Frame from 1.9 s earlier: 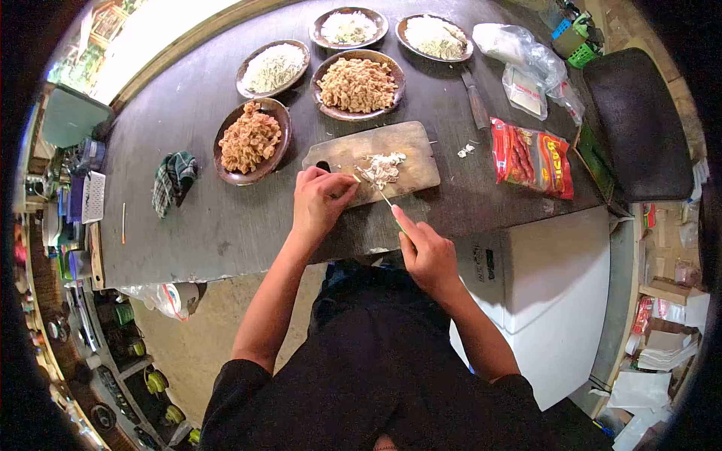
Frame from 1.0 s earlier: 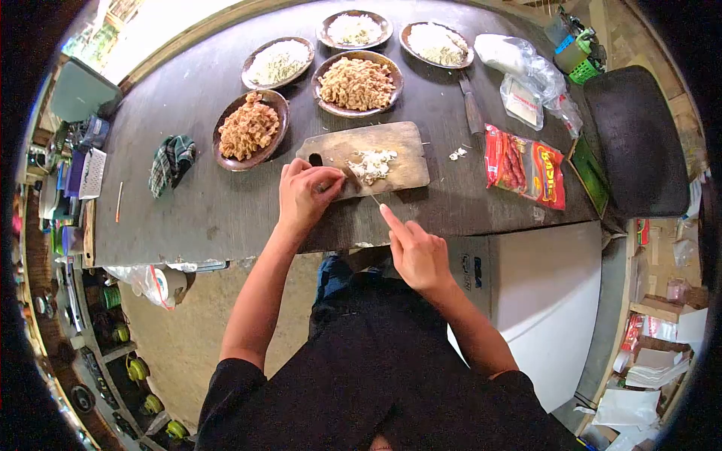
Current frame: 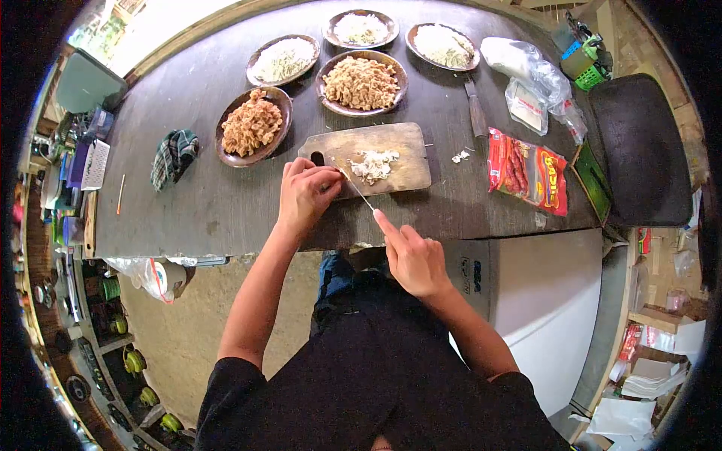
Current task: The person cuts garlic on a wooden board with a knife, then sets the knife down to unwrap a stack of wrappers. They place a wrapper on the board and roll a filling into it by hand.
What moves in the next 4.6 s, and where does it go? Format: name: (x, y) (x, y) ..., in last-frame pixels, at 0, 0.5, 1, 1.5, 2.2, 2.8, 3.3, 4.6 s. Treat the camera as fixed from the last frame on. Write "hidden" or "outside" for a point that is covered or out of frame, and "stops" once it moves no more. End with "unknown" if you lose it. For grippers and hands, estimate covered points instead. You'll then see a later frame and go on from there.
small kitchen knife with pale handle: (370, 206) (373, 197) (362, 194) (367, 204) (370, 203) (373, 197) (361, 199) (365, 205)

